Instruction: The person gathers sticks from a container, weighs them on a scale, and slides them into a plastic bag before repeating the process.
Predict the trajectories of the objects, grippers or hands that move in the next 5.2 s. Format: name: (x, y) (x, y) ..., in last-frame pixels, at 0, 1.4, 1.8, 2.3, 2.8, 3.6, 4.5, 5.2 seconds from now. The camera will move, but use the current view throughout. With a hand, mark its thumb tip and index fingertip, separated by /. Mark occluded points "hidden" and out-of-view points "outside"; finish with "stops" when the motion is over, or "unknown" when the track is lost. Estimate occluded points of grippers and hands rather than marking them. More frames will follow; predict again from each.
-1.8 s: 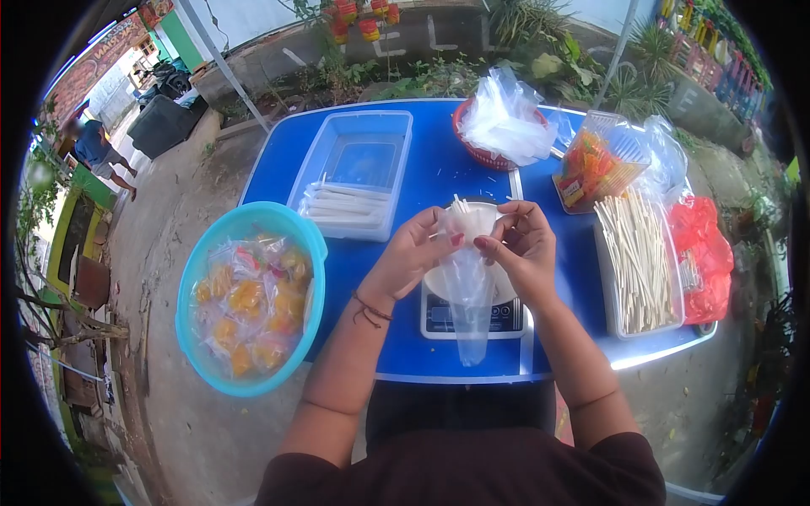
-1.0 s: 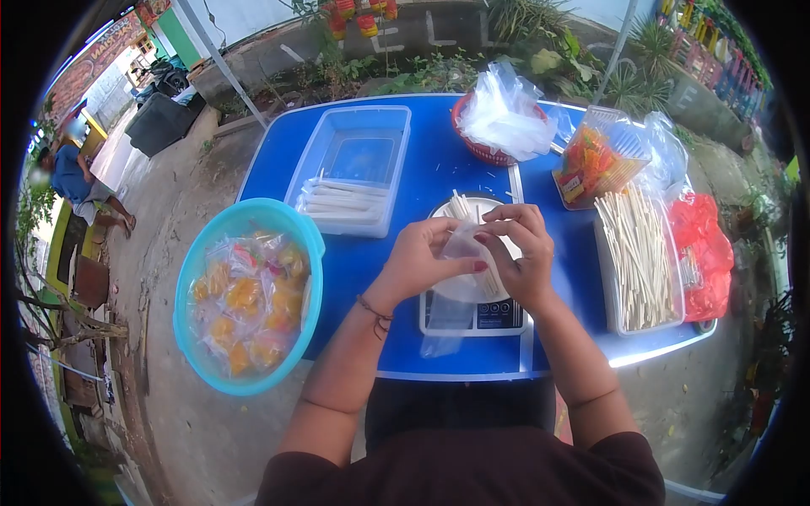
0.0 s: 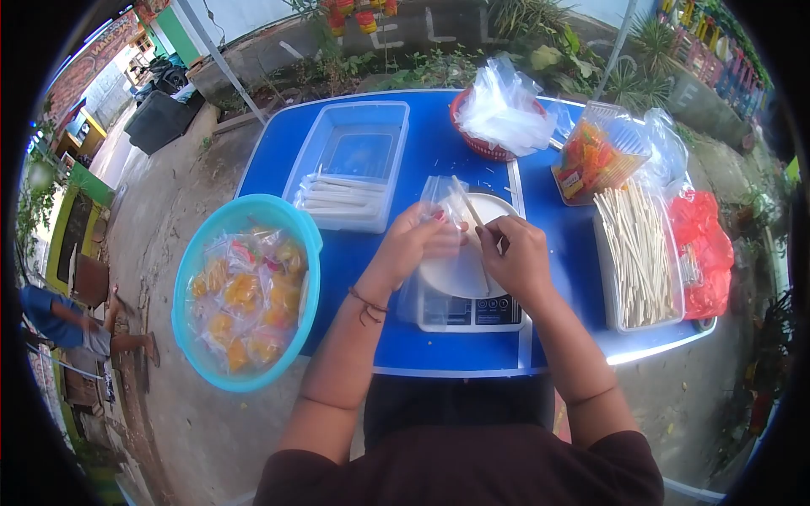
clear plastic bag: (432, 240) (458, 266) (458, 269) (454, 270) (454, 263) (434, 239) (442, 244) (445, 239)
bunch of pale sticks: (476, 218) (550, 190) (522, 197) (498, 231) (470, 272) (454, 253) (460, 257) (469, 253)
bunch of pale sticks: hidden hidden hidden hidden hidden (476, 227) (473, 211) (484, 202)
left hand: (442, 212)/(446, 214) (477, 264)/(473, 253) (477, 256)/(480, 240) (470, 242)/(476, 235) (462, 224)/(467, 217) (444, 219)/(444, 219) (453, 228)/(462, 225) (453, 226)/(459, 226)
right hand: (484, 234)/(488, 233) (554, 187)/(542, 193) (513, 204)/(510, 208) (508, 209)/(517, 165) (491, 222)/(489, 202) (483, 242)/(494, 226) (485, 230)/(491, 226) (485, 221)/(488, 221)

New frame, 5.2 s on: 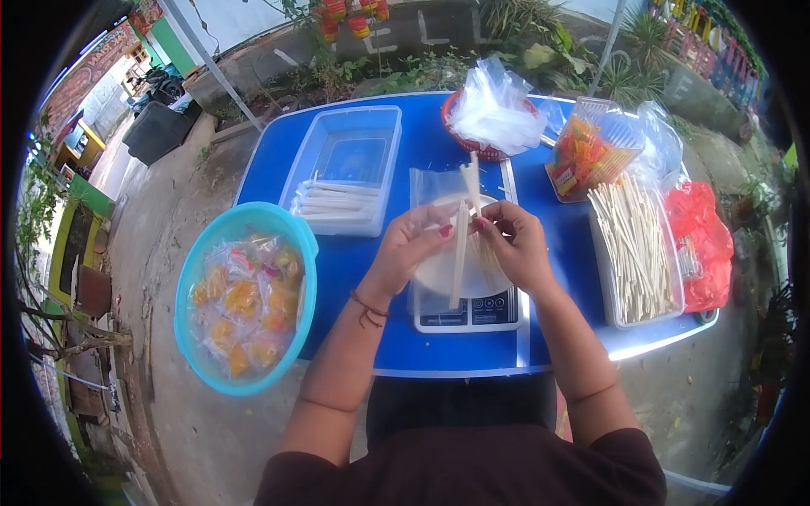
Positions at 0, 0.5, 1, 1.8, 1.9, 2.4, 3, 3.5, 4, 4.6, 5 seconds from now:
clear plastic bag: (437, 240) (449, 252) (453, 255) (453, 255) (452, 256) (449, 254) (449, 251) (423, 228) (427, 235) (440, 235) (449, 244)
bunch of pale sticks: (461, 253) (463, 272) (459, 282) (456, 284) (455, 285) (454, 284) (461, 267) (443, 238) (446, 247) (460, 249) (460, 272)
bunch of pale sticks: (476, 202) (556, 185) (566, 191) (518, 196) (518, 200) (510, 205) (475, 244) hidden hidden hidden hidden
bunch of pale sticks: hidden hidden hidden hidden hidden hidden hidden (467, 218) (474, 224) (469, 221) (545, 183)
left hand: (445, 227)/(451, 227) (469, 257)/(469, 241) (470, 264)/(471, 245) (472, 260)/(471, 244) (471, 260)/(471, 245) (468, 254)/(468, 242) (466, 248)/(465, 241) (433, 220)/(437, 212) (436, 221)/(441, 222) (445, 230)/(456, 224) (463, 255)/(464, 242)
right hand: (478, 221)/(481, 221) (555, 183)/(550, 186) (574, 187)/(566, 187) (509, 200)/(508, 183) (513, 198)/(522, 167) (521, 194)/(544, 154) (495, 214)/(488, 211) (486, 228)/(497, 225) (484, 238)/(493, 239) (477, 228)/(478, 230) (538, 187)/(534, 191)

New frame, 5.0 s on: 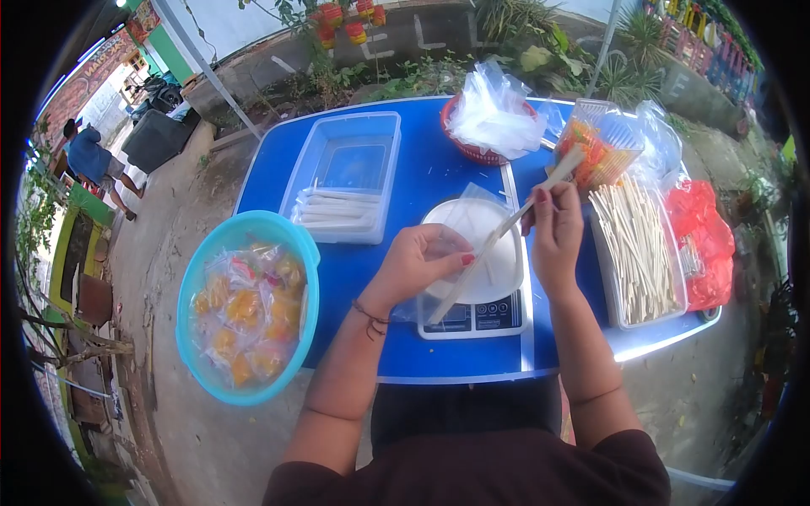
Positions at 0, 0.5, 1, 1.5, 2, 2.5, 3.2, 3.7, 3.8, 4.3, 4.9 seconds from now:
clear plastic bag: (452, 250) (456, 259) (455, 254) (455, 257) (428, 235) (424, 235) (424, 235) (426, 235) stops
bunch of pale sticks: (463, 278) (466, 282) (462, 283) (464, 281) (448, 246) (443, 242) (444, 242) (446, 243) stops
bunch of pale sticks: (547, 187) (566, 193) (518, 207) (492, 237) hidden hidden hidden hidden hidden hidden hidden
few thin pale sticks: hidden hidden hidden hidden (472, 229) (472, 246) (470, 245) (470, 241) (470, 240) (472, 236) (474, 244)
left hand: (466, 261)/(466, 248) (472, 271)/(472, 255) (470, 263)/(471, 250) (470, 264)/(471, 250) (438, 221)/(438, 215) (432, 217)/(432, 210) (433, 218)/(434, 211) (435, 218)/(437, 211) (436, 218)/(437, 211) (436, 220)/(438, 213) (440, 222)/(443, 217)
right hand: (540, 191)/(536, 195) (569, 193)/(561, 194) (520, 201)/(514, 181) (510, 208)/(507, 184) (493, 233)/(492, 218) (476, 254)/(476, 246) (487, 247)/(484, 242) (486, 243)/(485, 237) (482, 241)/(485, 237) (483, 237)/(490, 237) (485, 243)/(491, 241)

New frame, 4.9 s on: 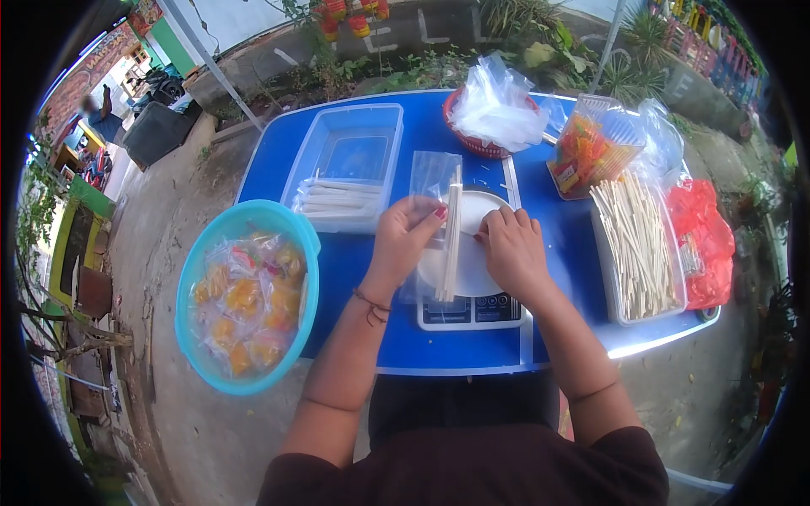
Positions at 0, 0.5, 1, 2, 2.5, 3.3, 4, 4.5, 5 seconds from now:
clear plastic bag: (433, 228) (440, 232) (455, 250) (456, 244) (452, 243) (458, 227) (453, 211) (450, 208) (420, 182)
bunch of pale sticks: (451, 237) (455, 247) (462, 270) (467, 260) (460, 257) (468, 250) (470, 229) (469, 229) (450, 195)
few thin pale sticks: (475, 235) (486, 194) (554, 185) (494, 220) hidden hidden hidden hidden hidden
left hand: (441, 212)/(444, 208) (452, 222)/(452, 217) (471, 254)/(470, 240) (462, 234)/(468, 227) (456, 226)/(462, 220) (463, 233)/(460, 221) (456, 228)/(454, 211) (455, 226)/(450, 209) (437, 207)/(430, 192)
right hand: (486, 235)/(492, 232) (496, 216)/(495, 203) (564, 188)/(562, 182) (502, 212)/(495, 200) (490, 226)/(494, 212) (503, 206)/(509, 190) (483, 209)/(485, 192) (490, 182)/(492, 159) (458, 251)/(465, 237)

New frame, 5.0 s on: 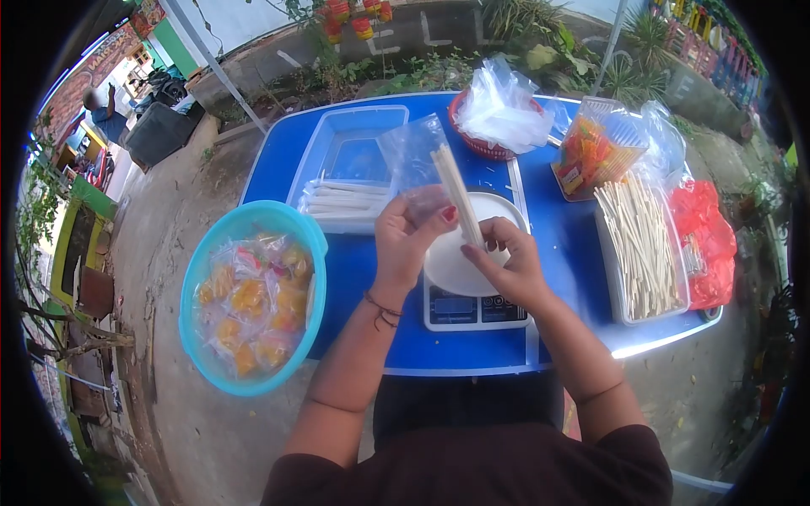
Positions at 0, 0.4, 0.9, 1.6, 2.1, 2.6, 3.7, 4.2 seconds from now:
clear plastic bag: (428, 183) (409, 185) (408, 193) (427, 207) (431, 205) (427, 200) (429, 228) (432, 203)
bunch of pale sticks: (458, 196) (444, 195) (443, 196) (448, 195) (455, 200) (455, 203) (445, 223) (458, 202)
left hand: (445, 208)/(438, 193) (431, 205)/(425, 188) (434, 205)/(430, 189) (439, 206)/(437, 192) (445, 211)/(449, 198) (447, 212)/(451, 199) (384, 183)/(388, 173) (454, 216)/(458, 201)
right hand: (465, 252)/(472, 238) (476, 258)/(495, 218) (474, 244)/(480, 237) (508, 222)/(503, 218) (495, 232)/(494, 210) (485, 238)/(475, 220) (478, 249)/(466, 237) (488, 233)/(478, 219)

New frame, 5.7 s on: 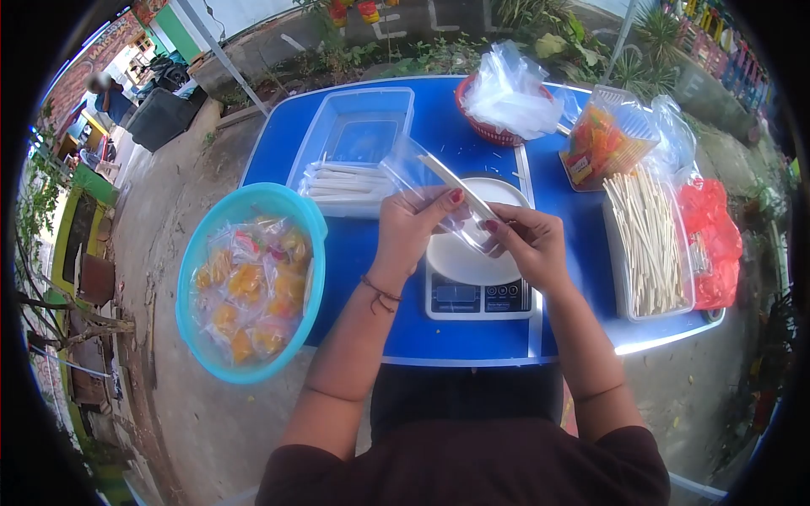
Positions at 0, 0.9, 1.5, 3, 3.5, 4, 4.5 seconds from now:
clear plastic bag: (440, 194) (436, 189) (440, 180) (457, 171) (328, 126) (339, 157) (335, 169)
bunch of pale sticks: (463, 192) (452, 195) (456, 188) (467, 184) (338, 129) (344, 157) (341, 168)
left hand: (456, 196)/(460, 191) (434, 179)/(439, 167) (365, 160)/(382, 150) (469, 204)/(470, 192) (379, 174)/(353, 148) (374, 181)/(358, 168) (374, 181)/(368, 183)
right hand: (494, 225)/(483, 206) (488, 227)/(483, 219) (497, 219)/(490, 213) (492, 216)/(493, 207) (371, 144)/(366, 132) (372, 163)/(365, 146) (373, 170)/(358, 163)

